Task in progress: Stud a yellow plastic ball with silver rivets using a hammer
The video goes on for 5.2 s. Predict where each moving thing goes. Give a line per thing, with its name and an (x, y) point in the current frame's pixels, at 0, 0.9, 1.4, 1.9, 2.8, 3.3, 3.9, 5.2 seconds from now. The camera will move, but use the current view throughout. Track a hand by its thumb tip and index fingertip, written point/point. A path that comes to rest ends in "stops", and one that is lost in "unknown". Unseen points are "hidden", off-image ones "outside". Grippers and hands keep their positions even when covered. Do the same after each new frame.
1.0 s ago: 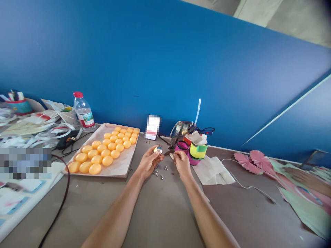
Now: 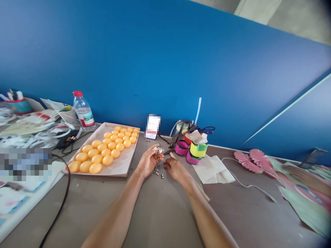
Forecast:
small silver rivet: (165, 166) (166, 165) (167, 164) (165, 163) (166, 161) (164, 159) (164, 155) (163, 155)
right hand: (166, 164)/(164, 167) (168, 164)/(165, 165) (168, 161)/(165, 163) (166, 164)/(165, 165) (167, 160)/(167, 159) (166, 158)/(166, 158) stops

